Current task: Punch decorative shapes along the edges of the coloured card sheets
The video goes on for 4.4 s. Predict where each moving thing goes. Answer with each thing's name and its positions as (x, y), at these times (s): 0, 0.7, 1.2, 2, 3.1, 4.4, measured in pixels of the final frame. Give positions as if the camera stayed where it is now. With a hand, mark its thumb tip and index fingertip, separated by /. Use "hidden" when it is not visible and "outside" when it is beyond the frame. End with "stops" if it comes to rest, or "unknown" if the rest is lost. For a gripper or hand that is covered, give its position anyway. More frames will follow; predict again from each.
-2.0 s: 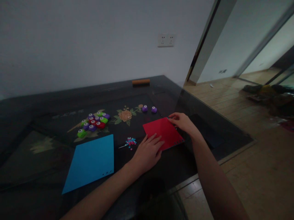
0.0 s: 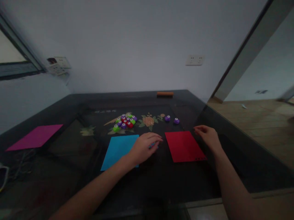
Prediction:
blue card sheet: (121, 151) (121, 151) (121, 151) (122, 151) (121, 139) (93, 118)
left hand: (158, 143)/(164, 142) (117, 139)/(121, 134) (121, 147)/(122, 134) (117, 139)/(121, 135) (111, 130)/(113, 126) (100, 125)/(99, 126)
right hand: (195, 129)/(194, 129) (138, 137)/(137, 133) (130, 146)/(133, 135) (131, 146)/(133, 135) (133, 134)/(135, 135) (136, 129)/(135, 134)

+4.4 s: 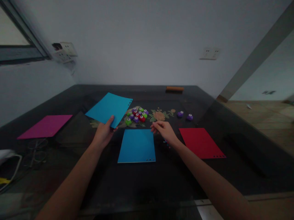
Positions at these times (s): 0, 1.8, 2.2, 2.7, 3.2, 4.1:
blue card sheet: (110, 109) (114, 111) (126, 117) (147, 122) (145, 127) (146, 130)
green one-eyed craft punch: (129, 122) hidden (149, 124) (172, 133) (176, 130) (176, 132)
left hand: (116, 117)/(114, 118) (123, 120)/(120, 119) (135, 127)/(131, 126) (156, 134)/(151, 137) (154, 141)/(152, 153) (156, 144)/(149, 156)
right hand: (153, 123)/(151, 128) (129, 121)/(130, 119) (146, 128)/(149, 123) (170, 138)/(168, 128) (175, 133)/(171, 127) (174, 135)/(170, 131)

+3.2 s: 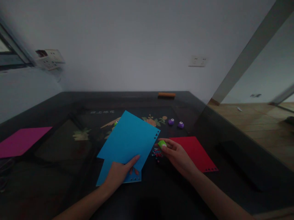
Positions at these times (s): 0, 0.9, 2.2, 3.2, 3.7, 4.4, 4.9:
blue card sheet: (130, 141) (131, 143) (131, 148) (131, 149) (131, 151) stops
green one-eyed craft punch: (162, 144) (162, 147) (161, 149) (161, 151) stops
left hand: (139, 156)/(136, 173) (141, 161)/(132, 177) (134, 175)/(140, 168) (135, 175)/(137, 169) (132, 179)/(136, 169) (131, 181)/(133, 170) (130, 180)/(134, 171)
right hand: (161, 147)/(159, 139) (161, 150)/(157, 144) (160, 154)/(159, 147) (158, 156)/(157, 151) stops

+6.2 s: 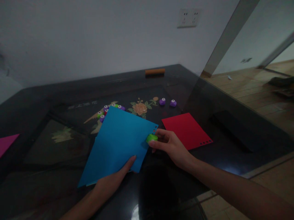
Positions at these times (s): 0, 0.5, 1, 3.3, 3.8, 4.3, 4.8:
blue card sheet: (120, 144) (120, 144) hidden (118, 137) (114, 133) stops
green one-eyed craft punch: (152, 139) (152, 139) (152, 138) (152, 135) (155, 131) (156, 132) (154, 136)
right hand: (149, 144)/(149, 140) (149, 144)/(150, 140) (148, 143)/(150, 139) (150, 140)/(147, 130) (157, 123)/(147, 130) (157, 124)/(151, 136) (153, 133)/(151, 139)

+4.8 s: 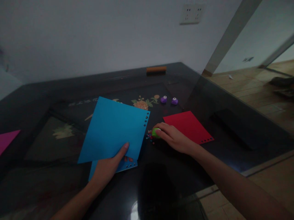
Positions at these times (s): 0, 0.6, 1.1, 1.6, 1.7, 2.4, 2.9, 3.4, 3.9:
blue card sheet: (116, 130) (116, 130) (116, 130) (117, 127) (117, 127) (123, 125) (126, 125) (127, 124) (141, 133)
green one-eyed craft punch: (156, 133) (159, 128) (164, 120) (164, 117) (164, 116) (173, 100) (170, 101) stops
right hand: (155, 130)/(152, 136) (160, 120)/(153, 132) (166, 113)/(156, 120) (161, 122)/(159, 115) (162, 120)/(161, 114) (172, 102)/(172, 99) (169, 103)/(169, 100) (169, 98)/(169, 96) (157, 123)/(160, 120)

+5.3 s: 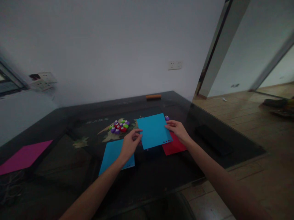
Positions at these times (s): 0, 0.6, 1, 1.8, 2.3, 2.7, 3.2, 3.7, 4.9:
blue card sheet: (154, 131) (175, 136) (175, 139) stops
left hand: (143, 136)/(143, 133) (165, 139)/(164, 134) (163, 142)/(162, 137) (167, 156)/(166, 144) (167, 155)/(167, 145) (167, 156)/(167, 146) (166, 155)/(167, 146) (166, 155)/(166, 146) (123, 139)/(125, 137)
right hand: (165, 127)/(165, 124) (184, 130)/(183, 127) stops

